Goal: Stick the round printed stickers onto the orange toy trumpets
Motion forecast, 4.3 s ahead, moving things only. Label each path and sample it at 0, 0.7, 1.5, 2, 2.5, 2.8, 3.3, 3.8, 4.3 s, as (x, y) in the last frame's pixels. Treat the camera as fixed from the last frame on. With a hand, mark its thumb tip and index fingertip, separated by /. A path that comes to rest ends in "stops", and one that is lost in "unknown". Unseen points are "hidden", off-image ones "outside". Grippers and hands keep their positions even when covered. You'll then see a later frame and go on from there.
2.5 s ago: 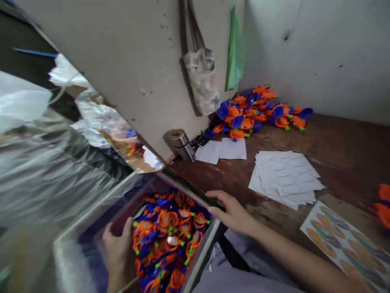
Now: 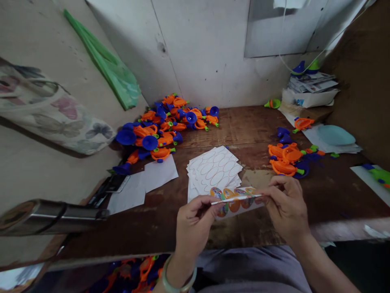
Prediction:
sheet of oval printed stickers: (238, 202) (227, 210) (223, 194) (218, 183) stops
orange toy trumpet with blue bell: (161, 154) (161, 154) (161, 154) (162, 152) (185, 159) (215, 179) (216, 192) (208, 191) (209, 188)
orange oval sticker: hidden hidden (225, 201) (221, 238) (241, 155) (235, 149) (233, 155) (222, 183) (220, 189)
multicolored oval sticker: hidden (216, 241) (234, 190) (220, 218) (262, 150) (251, 137) (250, 139) (263, 139) (254, 145)
multicolored oval sticker: hidden (239, 197) (235, 191) (232, 188) (232, 188) hidden hidden hidden hidden
orange oval sticker: hidden (253, 196) (245, 192) (240, 189) (240, 189) hidden hidden hidden hidden
left hand: (220, 202)/(220, 203) (208, 185)/(209, 197) (211, 179)/(216, 185) (171, 150)/(165, 149) (183, 168)/(187, 163) (230, 208)/(228, 195) (214, 204)/(211, 175) (220, 211)/(205, 179) (219, 196)/(207, 179)
right hand: (265, 188)/(253, 193) (232, 253)/(228, 260) (239, 204)/(227, 206) (232, 224)/(221, 226) (239, 186)/(257, 157) (237, 163)/(255, 143) (239, 166)/(257, 143) (227, 183)/(267, 149) (223, 188)/(260, 148)

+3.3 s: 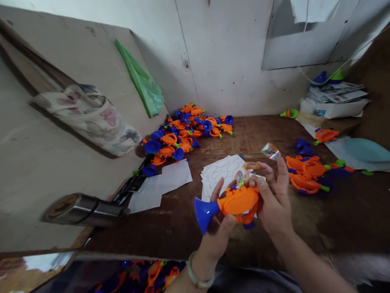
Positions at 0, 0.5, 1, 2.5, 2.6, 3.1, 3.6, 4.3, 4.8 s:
orange toy trumpet with blue bell: (235, 203) (228, 201) (229, 199) (225, 201) (225, 201) (225, 205) (243, 183) (235, 197) (233, 196)
orange oval sticker: (252, 166) (244, 195) (241, 201) (240, 200) (238, 200) (234, 202) hidden hidden hidden
multicolored oval sticker: (271, 151) (288, 153) (278, 159) (280, 149) (276, 154) (296, 148) (294, 150) (246, 202) (243, 202)
left hand: (233, 216)/(229, 185) (241, 224)/(225, 188) (239, 208)/(226, 189) (231, 210)/(220, 194) (230, 210)/(219, 194) (228, 212)/(216, 194) (247, 217)/(229, 186) (241, 220)/(225, 191) (234, 213)/(225, 192)
right hand: (258, 178)/(278, 156) (246, 195)/(294, 164) (243, 200)/(284, 163) (247, 187)/(266, 166) (245, 187)/(269, 162) (248, 181)/(293, 156) (248, 194)/(276, 171) (239, 203)/(257, 194) (238, 206)/(254, 197)

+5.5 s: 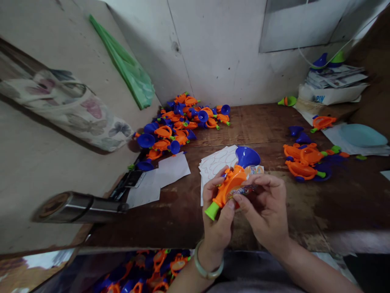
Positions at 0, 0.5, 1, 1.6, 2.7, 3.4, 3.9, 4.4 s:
sheet of oval printed stickers: (256, 171) (256, 171) (256, 171) (248, 184) (229, 188) (221, 183) (225, 190) (231, 185)
orange toy trumpet with blue bell: (232, 184) (234, 190) (233, 193) (180, 203) (178, 206) stops
multicolored oval sticker: (243, 191) (238, 198) (234, 198) hidden hidden hidden hidden hidden
multicolored oval sticker: hidden hidden hidden (251, 192) (235, 200) (235, 232) (243, 178) (249, 190)
orange oval sticker: hidden hidden hidden (260, 194) (245, 210) (233, 199) (240, 203) (238, 200)
left hand: (231, 199)/(223, 182) (236, 208)/(227, 190) (231, 205)/(223, 187) (188, 215)/(189, 195) (228, 189)/(218, 176) (214, 180)/(214, 174) (218, 183)/(213, 174) (224, 178)/(222, 174)
right hand: (238, 195)/(253, 186) (244, 182)/(249, 185) (238, 182)/(265, 159) (254, 179)/(252, 163) (244, 187)/(241, 190) (249, 228)/(243, 236) (249, 192)/(247, 190) (252, 197)/(249, 208)

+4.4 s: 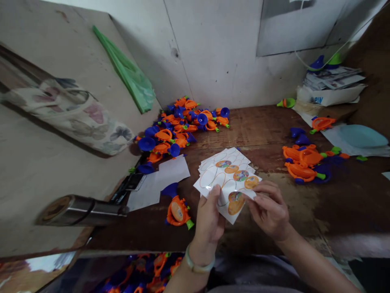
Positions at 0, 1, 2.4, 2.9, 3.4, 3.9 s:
sheet of oval printed stickers: (228, 187) (221, 170) stops
orange toy trumpet with blue bell: (155, 157) (158, 145) hidden (230, 200) (233, 197) (234, 194)
multicolored oval sticker: (247, 193) (248, 175) (304, 146) (287, 150) (283, 145) (284, 144)
orange oval sticker: (236, 203) (235, 218) (245, 196) (242, 197) (245, 196) (244, 195)
left hand: (222, 180)/(221, 176) (177, 145)/(173, 143) unknown
right hand: (250, 199)/(246, 210) (250, 207)/(262, 185) (253, 188)/(298, 155) (243, 196)/(285, 159) stops

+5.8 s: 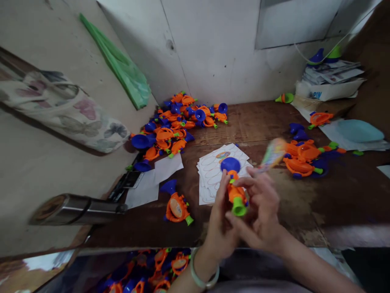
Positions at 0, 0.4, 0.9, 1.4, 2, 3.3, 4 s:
sheet of oval printed stickers: (218, 166) (218, 166) (218, 166) (218, 166) (218, 166) (221, 170) (222, 231)
orange toy trumpet with blue bell: (235, 189) (230, 187) (230, 185) (230, 183) (230, 187) (179, 200) (183, 203)
multicolored oval sticker: (274, 154) (236, 194) (234, 193) (237, 191) (234, 197) hidden hidden
left hand: (247, 214)/(229, 180) (231, 205)/(219, 183) (233, 205)/(220, 182) (228, 197)/(220, 182) (230, 204)/(222, 190) (206, 192)/(206, 178) (204, 176)/(205, 172)
right hand: (232, 210)/(250, 179) (240, 188)/(254, 186) (238, 189)/(253, 187) (238, 192)/(252, 190) (241, 182)/(246, 183) (233, 163)/(232, 156) (225, 225)/(219, 204)

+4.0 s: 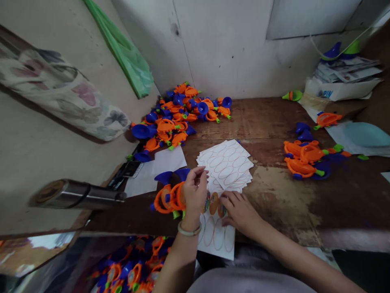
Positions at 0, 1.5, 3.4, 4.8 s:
sheet of oval printed stickers: (218, 225) (230, 233) (233, 230) (231, 203)
left hand: (203, 170)/(204, 166) (227, 234)/(230, 219) (227, 186)/(219, 176) (236, 159)/(226, 154)
right hand: (221, 219)/(216, 199) (236, 217)/(225, 203) unknown

